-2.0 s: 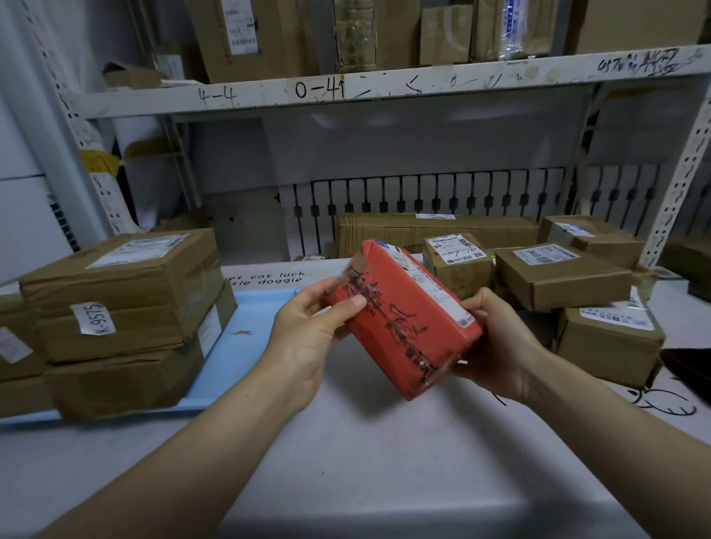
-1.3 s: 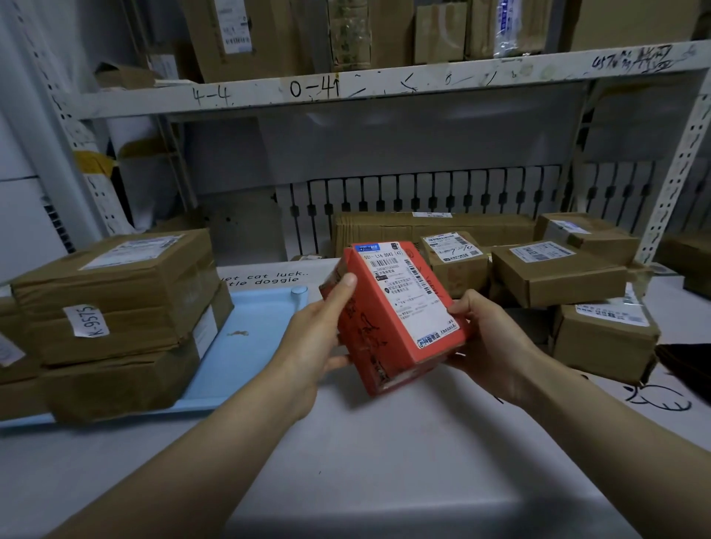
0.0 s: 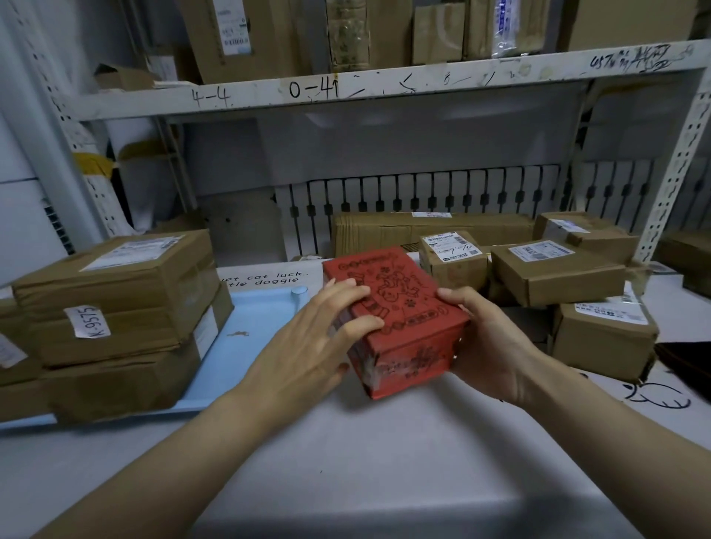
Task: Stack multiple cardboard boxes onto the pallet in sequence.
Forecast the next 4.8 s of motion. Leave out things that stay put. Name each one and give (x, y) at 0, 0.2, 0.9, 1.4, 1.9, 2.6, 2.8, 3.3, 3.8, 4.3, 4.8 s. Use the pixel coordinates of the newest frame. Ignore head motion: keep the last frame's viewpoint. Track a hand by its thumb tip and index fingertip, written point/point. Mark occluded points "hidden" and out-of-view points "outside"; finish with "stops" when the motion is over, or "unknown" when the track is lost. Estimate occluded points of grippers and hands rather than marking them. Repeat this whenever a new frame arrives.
red printed box: (398, 319) (397, 306) (397, 320) (369, 303) (234, 217) (2, 254) (29, 263) (16, 262) stops
cardboard box with K-9575 sticker: (122, 297) (122, 297) (122, 297) (122, 297) (122, 297) (122, 297) (122, 297) (149, 283) (150, 293) (139, 295) (133, 298)
left hand: (342, 364)/(375, 315) (340, 361)/(368, 317) (360, 365)/(357, 281) (331, 278)/(350, 286) (80, 169)/(143, 194) outside outside outside outside outside outside
right hand: (434, 295)/(418, 304) (440, 306)/(413, 300) (451, 271)/(415, 312) (393, 296)/(385, 299) (211, 185)/(212, 214) outside outside/(28, 243) (176, 245)/(180, 238) (103, 288)/(118, 270) (122, 291)/(114, 260) (134, 280)/(114, 264)

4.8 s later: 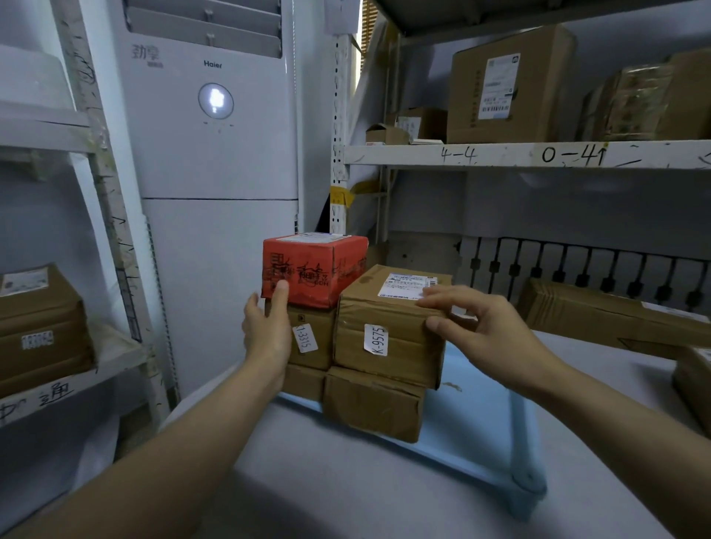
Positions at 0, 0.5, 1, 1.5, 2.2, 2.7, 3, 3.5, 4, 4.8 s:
red printed box: (314, 268) (468, 286) stops
cardboard box with K-9575 sticker: (393, 326) (397, 325) (405, 325) (480, 334) (469, 328) (449, 322) stops
light blue plastic pallet: (444, 422) (440, 425) (450, 425) (527, 448) (519, 443) (514, 402) stops
small taped cardboard box with red print: (694, 385) (694, 385) (694, 385) (694, 385) (694, 385) (694, 385) (694, 385) outside (677, 434) (702, 443)
left hand: (283, 276)/(260, 291) (329, 394)/(332, 391) (347, 385)/(356, 378) (417, 393)/(428, 383) (441, 419)/(439, 400) (597, 466)/(601, 474) outside outside outside outside
right hand: (429, 319)/(416, 301) (427, 324)/(421, 295) (430, 318)/(434, 287) (492, 333)/(506, 298) (514, 334)/(528, 289) (662, 422)/(668, 383) outside outside outside outside

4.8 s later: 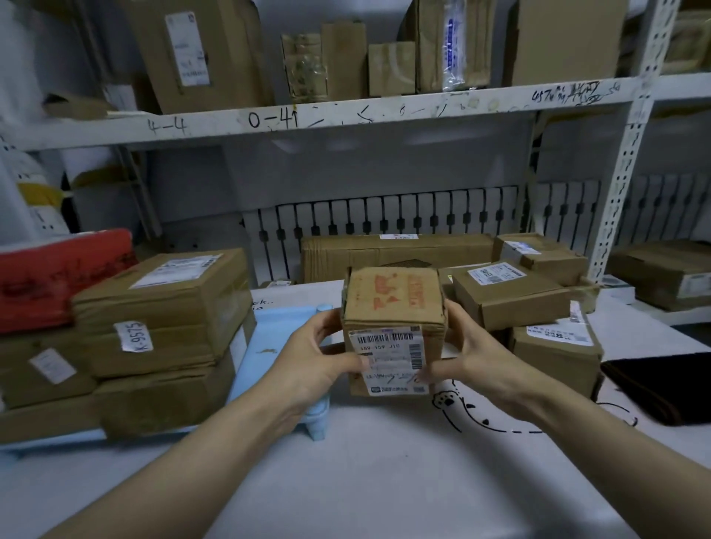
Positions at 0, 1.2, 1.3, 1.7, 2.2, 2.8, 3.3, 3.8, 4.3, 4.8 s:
small taped cardboard box with red print: (393, 329) (380, 333) (378, 333) (378, 332) (389, 322) (375, 326) (388, 335) (390, 329) (382, 334) (385, 335)
left hand: (367, 366)/(361, 319) (336, 370)/(324, 290) (334, 371)/(319, 293) (346, 375)/(315, 283) (373, 370)/(365, 264) (353, 378)/(336, 288) (365, 368)/(334, 261) (353, 371)/(337, 288) (350, 378)/(336, 299) (378, 380)/(363, 278)
right hand: (421, 382)/(412, 302) (404, 376)/(428, 268) (407, 387)/(423, 280) (408, 382)/(412, 298) (392, 374)/(398, 273) (399, 381)/(403, 295) (408, 374)/(409, 288) (404, 375)/(435, 257) (418, 383)/(425, 302) (398, 384)/(405, 292)

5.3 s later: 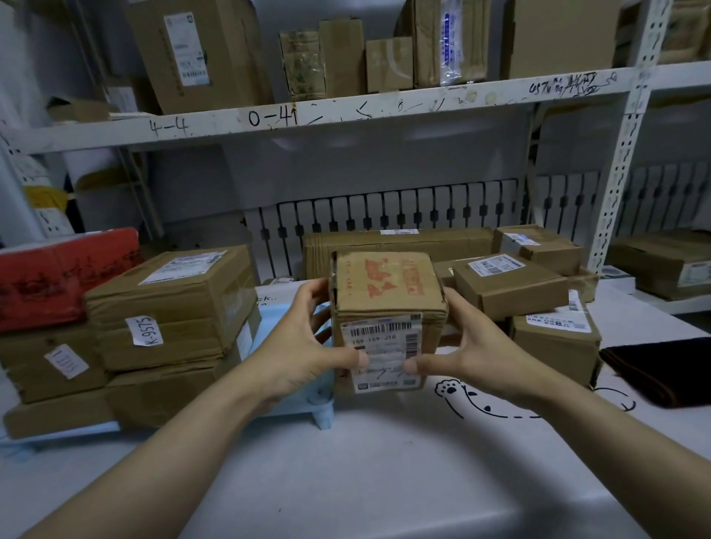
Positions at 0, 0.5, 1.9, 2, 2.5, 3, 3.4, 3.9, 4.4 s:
small taped cardboard box with red print: (387, 320) (375, 327) (409, 327) (406, 322) (416, 316) (406, 305) (393, 288) (360, 262) (227, 199)
left hand: (366, 364)/(344, 280) (362, 352)/(350, 308) (362, 302)/(362, 287) (362, 309)/(339, 286) (373, 314)/(348, 296) (359, 302)/(343, 291) (409, 296)/(371, 281) (346, 268)/(335, 268) (146, 225)/(121, 222)
right hand: (406, 368)/(407, 291) (407, 340)/(417, 279) (442, 310)/(411, 317) (445, 314)/(408, 317) (449, 315)/(407, 321) (451, 307)/(413, 310) (442, 278)/(409, 287) (382, 263)/(386, 257) (237, 186)/(223, 210)

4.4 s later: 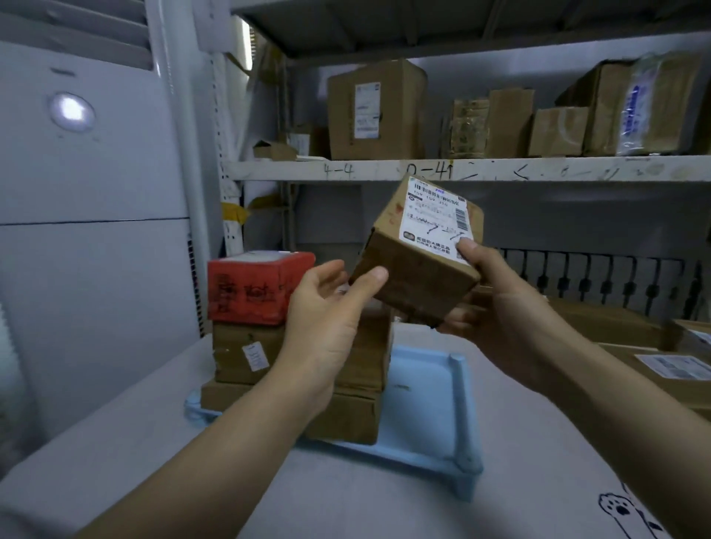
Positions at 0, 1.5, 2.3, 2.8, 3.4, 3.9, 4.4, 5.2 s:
small taped cardboard box with red print: (422, 250) (339, 269) stops
flat cardboard box labeled 12V4A-5525: (667, 380) (667, 380) (643, 390) (553, 357) (540, 380) (536, 395) (537, 388) (552, 398)
left hand: (390, 270)/(348, 258) (573, 417)/(572, 407) (676, 387)/(654, 408) (589, 414)/(579, 411) (546, 413)/(526, 392) (538, 398)/(521, 376) (540, 412)/(532, 384) (553, 419)/(578, 362)
right hand: (460, 246)/(433, 263) (620, 394)/(605, 400) outside (661, 401)/(653, 403) (615, 437)/(595, 422) (614, 455)/(593, 431) (635, 476)/(615, 435) (620, 449)/(615, 396)

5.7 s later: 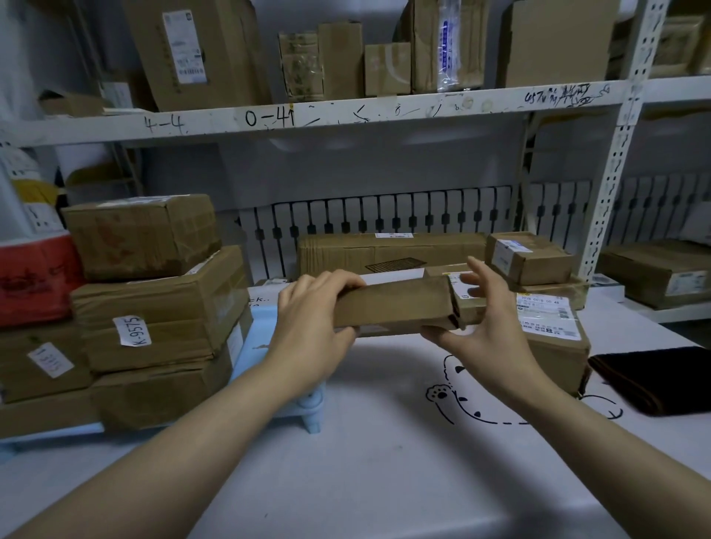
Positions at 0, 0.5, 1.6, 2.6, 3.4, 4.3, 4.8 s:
flat cardboard box labeled 12V4A-5525: (394, 307) (409, 302) (392, 323) (373, 317) (389, 316) (381, 327) (371, 328)
left hand: (357, 320)/(367, 282) (357, 344)/(357, 297) (354, 333)/(355, 291) (344, 294)/(333, 303) (372, 337)/(385, 287) (345, 343)/(362, 311) (346, 350)/(367, 324)
right hand: (421, 330)/(463, 259) (418, 345)/(421, 320) (410, 342)/(417, 288) (415, 332)/(434, 288) (378, 335)/(393, 288) (380, 381)/(391, 315) (359, 409)/(374, 308)

